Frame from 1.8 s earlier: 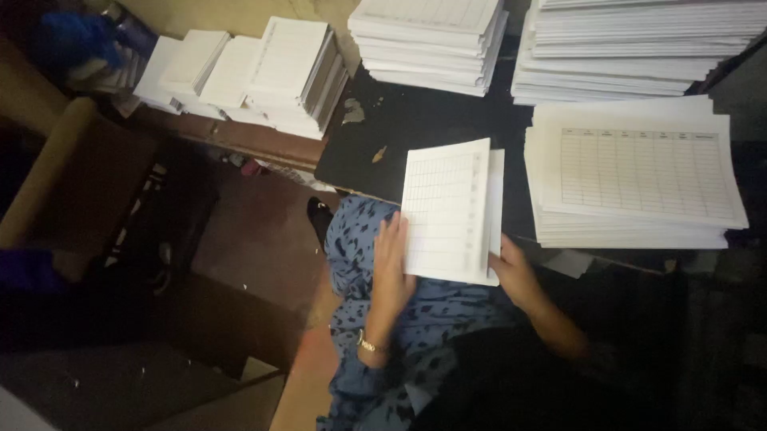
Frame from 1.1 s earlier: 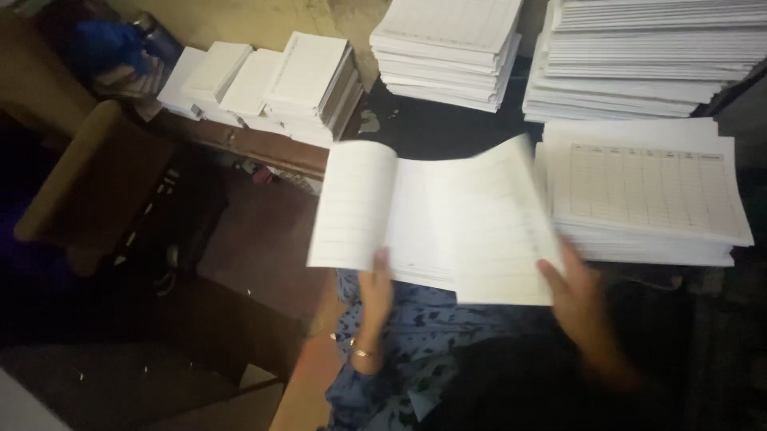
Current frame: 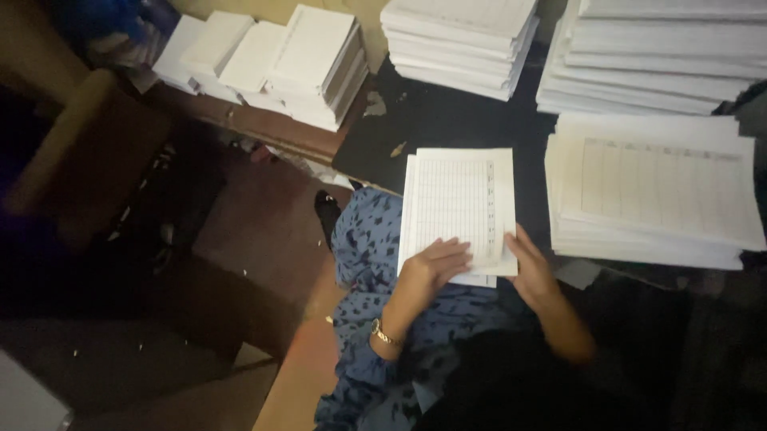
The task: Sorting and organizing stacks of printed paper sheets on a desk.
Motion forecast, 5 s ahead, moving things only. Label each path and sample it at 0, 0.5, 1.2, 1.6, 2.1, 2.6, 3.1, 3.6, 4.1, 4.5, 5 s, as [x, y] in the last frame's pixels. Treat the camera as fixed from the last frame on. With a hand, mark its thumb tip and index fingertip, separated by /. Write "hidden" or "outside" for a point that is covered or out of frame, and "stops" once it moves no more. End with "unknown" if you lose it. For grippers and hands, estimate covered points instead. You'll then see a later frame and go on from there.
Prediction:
bundle of folded printed sheets: [465, 211] [465, 211] [516, 198] [591, 171] [458, 212] [467, 205] [463, 204] [463, 204] [463, 204] [470, 203] [479, 231]
loose pile of folded sheets: [409, 221] [409, 221] [416, 206] [445, 222] [437, 167] stops
stack of large table-printed sheets: [656, 188] [656, 188] [656, 188] [656, 188] [656, 188] [656, 188] [671, 186] [680, 192] [694, 199] stops
left hand: [472, 269]/[473, 261] [443, 253]/[426, 254] [369, 251]/[377, 245] [405, 270]/[428, 238] [417, 263]/[382, 228] [440, 242]/[410, 213] [593, 245]/[540, 196] [609, 257]/[559, 209] [556, 288]/[564, 237] [483, 263]/[491, 250] [489, 296]/[489, 294]
right hand: [509, 236]/[506, 218] [513, 234]/[507, 218] [569, 247]/[586, 209] [609, 252]/[639, 199] [491, 243]/[503, 216] [626, 255]/[618, 254] [723, 252]/[716, 243] [739, 263]/[726, 251] outside [537, 269]/[521, 284] [527, 261]/[511, 247]

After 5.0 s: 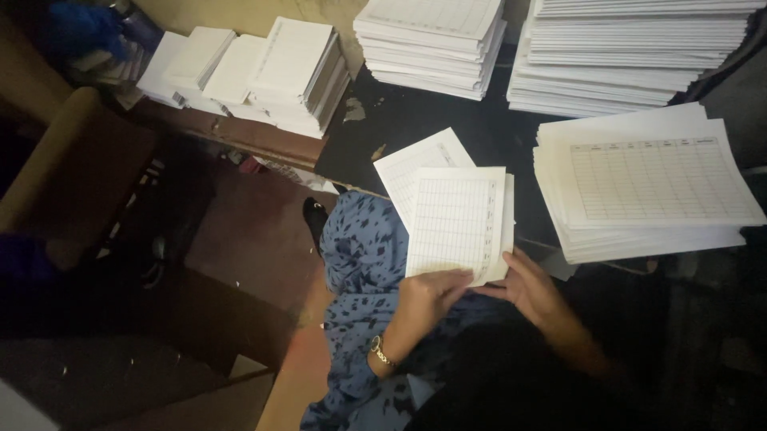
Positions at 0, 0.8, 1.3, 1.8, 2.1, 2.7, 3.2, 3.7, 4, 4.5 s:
bundle of folded printed sheets: [458, 225] [457, 228] [527, 212] [625, 173] [571, 187] [519, 195] [497, 220] [616, 167] [459, 209] [457, 221]
loose pile of folded sheets: [413, 168] [413, 168] [414, 209] [433, 205] [430, 201] [423, 207] [419, 205] [438, 205] [403, 182] [403, 182]
left hand: [469, 286]/[470, 284] [392, 250]/[401, 255] [365, 250]/[373, 252] [384, 244]/[381, 228] [406, 256]/[412, 227] [407, 249]/[412, 233] [379, 237]/[386, 221] [407, 231]/[387, 200] [392, 239]/[384, 212] [464, 280]/[472, 263]
right hand: [506, 252]/[492, 240] [476, 257]/[500, 227] [564, 249]/[574, 225] [643, 242]/[665, 204] [600, 237]/[593, 199] [561, 239]/[564, 204] [548, 250]/[559, 217] [624, 259]/[644, 227] [491, 241]/[500, 214] [497, 241]/[495, 216]

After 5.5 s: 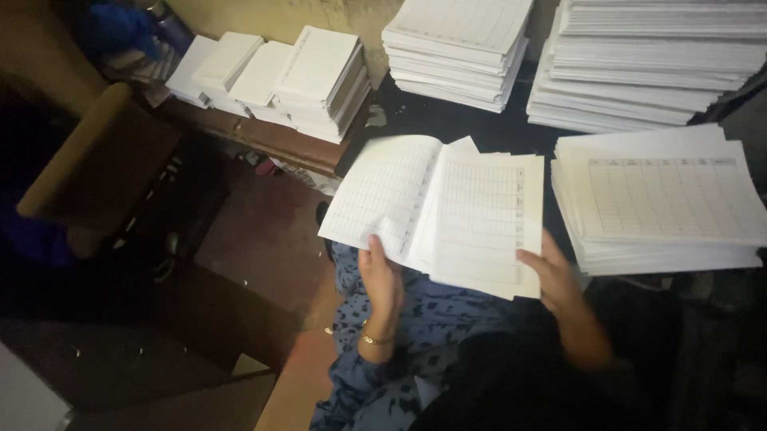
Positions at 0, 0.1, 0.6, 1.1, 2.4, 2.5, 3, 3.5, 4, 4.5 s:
bundle of folded printed sheets: [485, 224] [499, 222] [621, 189] [473, 218] [500, 223] [498, 222] [476, 223] [496, 209] [481, 216] [472, 220]
loose pile of folded sheets: [419, 204] [420, 206] [458, 208] [422, 191] [422, 191] [422, 191] [420, 194] [428, 208] [423, 200] [421, 192]
left hand: [369, 236]/[371, 222] [369, 238]/[369, 225] [427, 264]/[447, 229] [443, 261]/[406, 219] [465, 249]/[449, 220] [446, 245]/[447, 228] [435, 219]/[430, 217] [424, 220]/[417, 218] [426, 212]/[425, 225] [480, 276]/[490, 270]
right hand: [518, 253]/[531, 222] [533, 249]/[549, 218] [642, 250]/[660, 207] [507, 249]/[517, 218] [510, 258]/[536, 218] [520, 242]/[536, 218] [494, 241]/[505, 212] [516, 222]/[517, 200] [506, 231]/[511, 206] [511, 231]/[504, 212]

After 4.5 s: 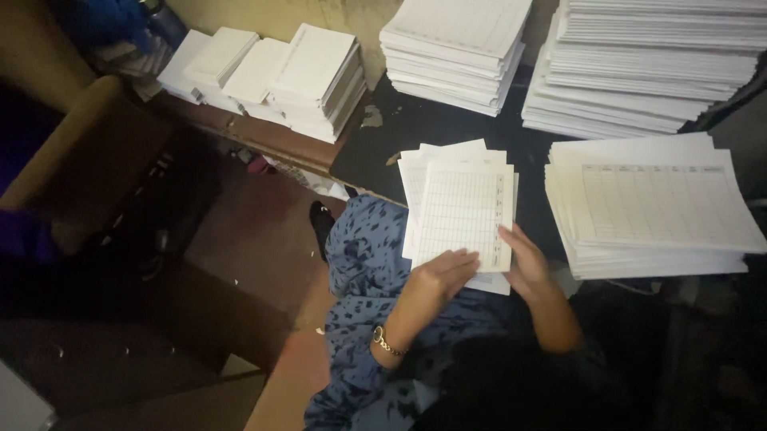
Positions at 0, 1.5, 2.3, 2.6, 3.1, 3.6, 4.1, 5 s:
bundle of folded printed sheets: [464, 218] [461, 213] [485, 209] [552, 206] [465, 215] [464, 210] [468, 217] [487, 211]
loose pile of folded sheets: [416, 192] [416, 192] [426, 211] [444, 207] [415, 189] stops
left hand: [471, 274]/[481, 268] [476, 273]/[482, 265] [395, 248]/[400, 236] [447, 274]/[444, 235] [465, 274]/[467, 258] [459, 261]/[446, 261] [440, 252]/[426, 236] [462, 286]/[449, 259]
right hand: [502, 230]/[496, 211] [502, 224]/[495, 212] [513, 234]/[524, 209] [582, 244]/[587, 210] [498, 228]/[493, 213] [517, 212]/[487, 209] [508, 222]/[492, 214] [516, 227]/[517, 205]

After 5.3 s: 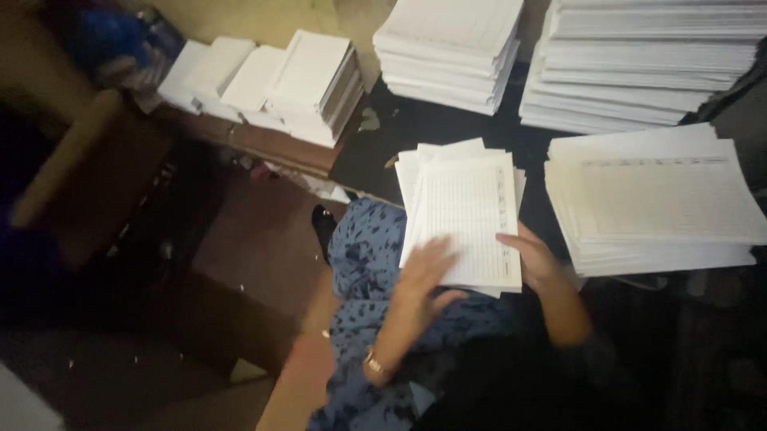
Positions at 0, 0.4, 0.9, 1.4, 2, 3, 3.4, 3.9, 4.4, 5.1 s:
bundle of folded printed sheets: [467, 220] [464, 212] [504, 217] [459, 209] [451, 215] [464, 220] [456, 218] [456, 216] [458, 217] [554, 219]
loose pile of folded sheets: [411, 192] [411, 192] [428, 217] [414, 193] [414, 193] [414, 193] [414, 193] [414, 193] [414, 193] [449, 225]
stack of large table-printed sheets: [654, 199] [654, 199] [654, 199] [654, 199] [661, 201] [673, 212] stops
left hand: [465, 294]/[459, 253] [459, 265]/[459, 261] [394, 251]/[400, 222] [462, 298]/[392, 225] [474, 282]/[464, 250] [481, 295]/[485, 267] [473, 271]/[474, 264] [460, 256]/[463, 253] [466, 263]/[461, 262] [408, 253]/[404, 229]
right hand: [498, 236]/[497, 215] [521, 211]/[488, 206] [537, 225]/[534, 205] [492, 218]/[495, 208] [607, 256]/[600, 229] [500, 236]/[501, 220] [536, 233]/[541, 215] [533, 227]/[516, 222] [505, 225]/[477, 227] [594, 247]/[592, 221]

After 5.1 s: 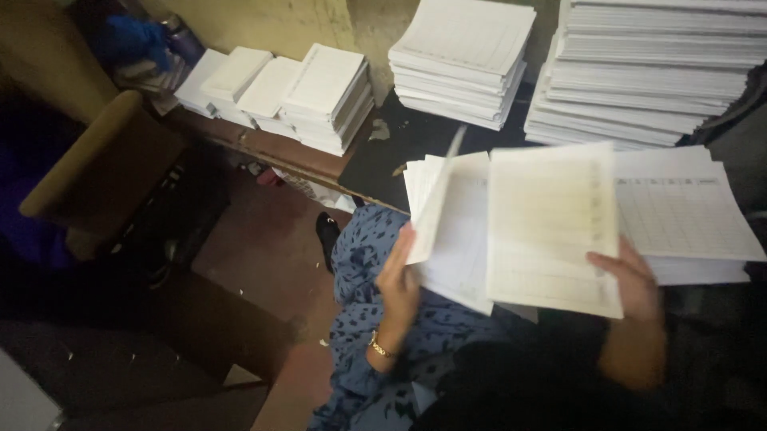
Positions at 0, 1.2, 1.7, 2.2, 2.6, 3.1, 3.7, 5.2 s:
bundle of folded printed sheets: [554, 230] [474, 226] [534, 232] [480, 228] [472, 228] [469, 224] [546, 223] [472, 231]
loose pile of folded sheets: [453, 230] [421, 210] [448, 228] [420, 208] [420, 208] [420, 208] [456, 228] [418, 209]
left hand: [412, 257]/[410, 233] [478, 280]/[470, 273] [404, 268]/[410, 249] [421, 269]/[411, 235] [484, 286]/[486, 278] [478, 279]/[464, 273] [416, 277]/[423, 278] [457, 275]/[468, 257]
right hand: [591, 257]/[590, 233] [518, 233]/[501, 226] [567, 257]/[568, 231] [505, 246]/[511, 221] [510, 240]/[503, 221] [528, 226]/[495, 220] [579, 250]/[582, 219] [497, 256]/[508, 222]

